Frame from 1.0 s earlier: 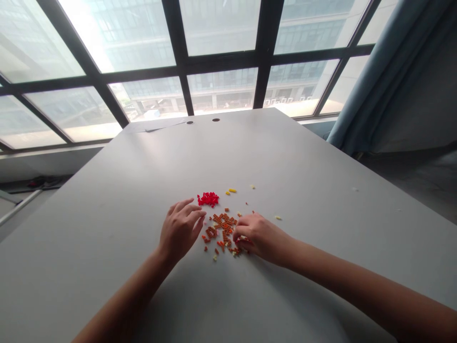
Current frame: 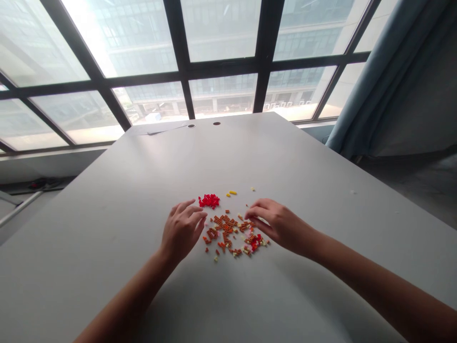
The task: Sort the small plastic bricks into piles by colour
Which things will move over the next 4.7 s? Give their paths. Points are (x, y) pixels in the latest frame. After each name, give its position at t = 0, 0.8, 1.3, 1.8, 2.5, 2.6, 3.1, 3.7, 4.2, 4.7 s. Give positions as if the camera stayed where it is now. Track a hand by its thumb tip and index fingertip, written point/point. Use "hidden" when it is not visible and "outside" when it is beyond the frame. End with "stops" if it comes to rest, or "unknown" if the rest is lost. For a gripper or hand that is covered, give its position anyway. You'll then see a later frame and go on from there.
bright yellow brick: (241, 217) hidden hidden (238, 212) (230, 199) (229, 197) (225, 190) (229, 193) stops
left hand: (202, 218)/(207, 217) (202, 218)/(207, 217) (203, 218)/(207, 217) (201, 216)/(206, 216) (198, 215)/(212, 211) (196, 215)/(211, 209) (196, 216)/(213, 210) (194, 216)/(211, 207) (196, 217)/(208, 212) (196, 217)/(208, 214)
right hand: (249, 223)/(244, 224) (260, 236)/(257, 240) (260, 236)/(259, 242) (239, 215)/(238, 219) (220, 193)/(217, 194) (220, 193)/(216, 195) (225, 188)/(221, 190) (253, 234)/(247, 238) (251, 243)/(250, 248) (250, 240)/(248, 244)

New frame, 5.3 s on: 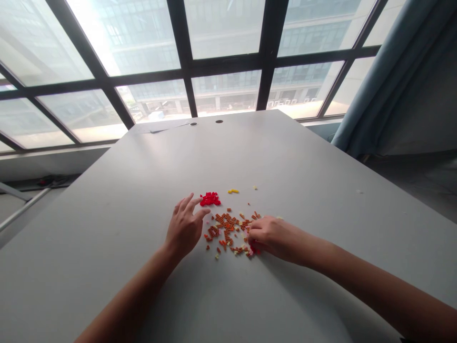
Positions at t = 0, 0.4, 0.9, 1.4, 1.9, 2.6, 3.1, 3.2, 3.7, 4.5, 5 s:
right hand: (255, 240)/(252, 249) (253, 250)/(251, 257) (254, 249)/(254, 256) (253, 252)/(253, 253) (249, 246)/(253, 252) (253, 246)/(251, 247) (252, 242)/(253, 250) (252, 242)/(251, 249) (248, 237)/(245, 242) (237, 216)/(234, 218) (244, 232)/(241, 234)

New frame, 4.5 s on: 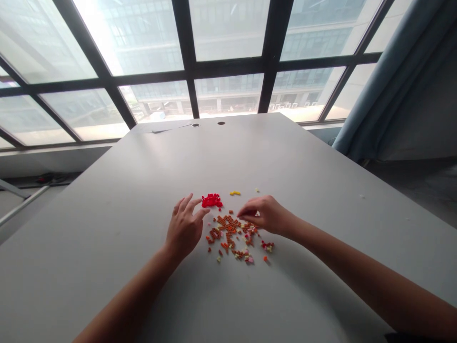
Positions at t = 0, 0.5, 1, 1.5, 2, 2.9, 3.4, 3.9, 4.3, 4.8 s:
small red brick: hidden hidden (265, 244) (265, 244) (264, 245) (265, 247) (252, 227) (240, 210) (219, 197) hidden
left hand: (198, 215)/(209, 210) (200, 215)/(213, 209) (203, 216)/(219, 211) (206, 215)/(222, 207) (204, 215)/(218, 206) (202, 216)/(215, 208) (203, 217)/(214, 211) (200, 215)/(210, 209) (199, 214)/(212, 208) (203, 216)/(219, 211)
right hand: (240, 218)/(237, 220) (246, 235)/(243, 237) (226, 197)/(223, 197) (265, 239)/(263, 243) (265, 245)/(262, 248) (268, 243)/(263, 249) (265, 245)/(263, 249) (243, 213)/(238, 213) (221, 198)/(215, 198) (260, 251)/(258, 253)

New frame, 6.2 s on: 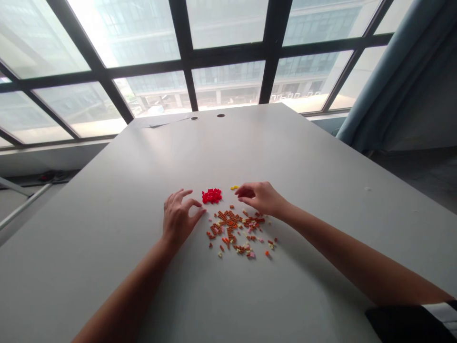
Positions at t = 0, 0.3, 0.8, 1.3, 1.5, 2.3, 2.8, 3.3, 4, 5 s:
tiny brown brick: (253, 201) (253, 201) (253, 201) (253, 201) (250, 199) (253, 212) hidden hidden hidden hidden
pale yellow brick: hidden hidden hidden hidden hidden hidden hidden (245, 222) (262, 187) (262, 185)
left hand: (203, 208)/(199, 206) (207, 210)/(206, 211) (220, 224)/(227, 210) (225, 228)/(236, 216) (229, 219)/(238, 208) (217, 219)/(227, 216) (223, 224)/(235, 221) (225, 227)/(237, 224) stops
right hand: (241, 200)/(235, 198) (261, 214)/(251, 211) (257, 208)/(247, 204) (250, 213)/(239, 211) (249, 201)/(244, 199) (257, 214)/(251, 216) (250, 225)/(244, 226) (251, 225)/(248, 226) (262, 187)/(263, 188) (242, 217)/(241, 217)

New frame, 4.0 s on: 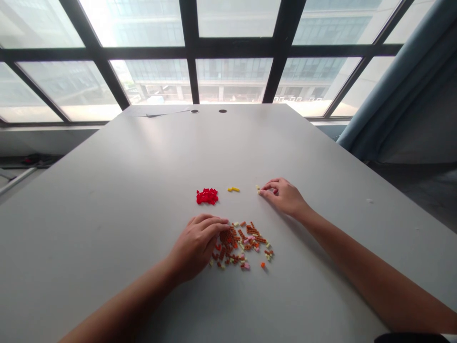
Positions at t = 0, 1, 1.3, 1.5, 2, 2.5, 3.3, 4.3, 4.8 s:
pale yellow brick: (236, 225) (236, 224) (235, 224) (261, 190) stops
right hand: (261, 191)/(262, 192) (238, 222)/(236, 222) (238, 220)/(237, 220) (259, 191)/(258, 192) (255, 211)/(254, 213) (256, 234)/(256, 237) (255, 229)/(256, 233) (264, 230)/(265, 230) (264, 242)/(263, 237)

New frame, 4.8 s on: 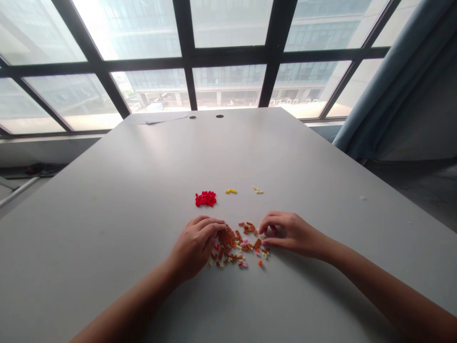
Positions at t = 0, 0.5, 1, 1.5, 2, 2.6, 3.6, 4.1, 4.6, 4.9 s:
pale yellow brick: (262, 237) (259, 218) (259, 192) (261, 195) stops
pale yellow brick: hidden hidden hidden hidden hidden hidden (250, 240) (262, 193) stops
right hand: (261, 241)/(260, 237) (259, 226)/(256, 220) (260, 193)/(258, 194) (258, 215)/(257, 217) (263, 197)/(260, 197) (239, 243)/(240, 246) (242, 240)/(241, 242) (262, 199)/(258, 197) (250, 239)/(248, 244) (251, 240)/(248, 244)

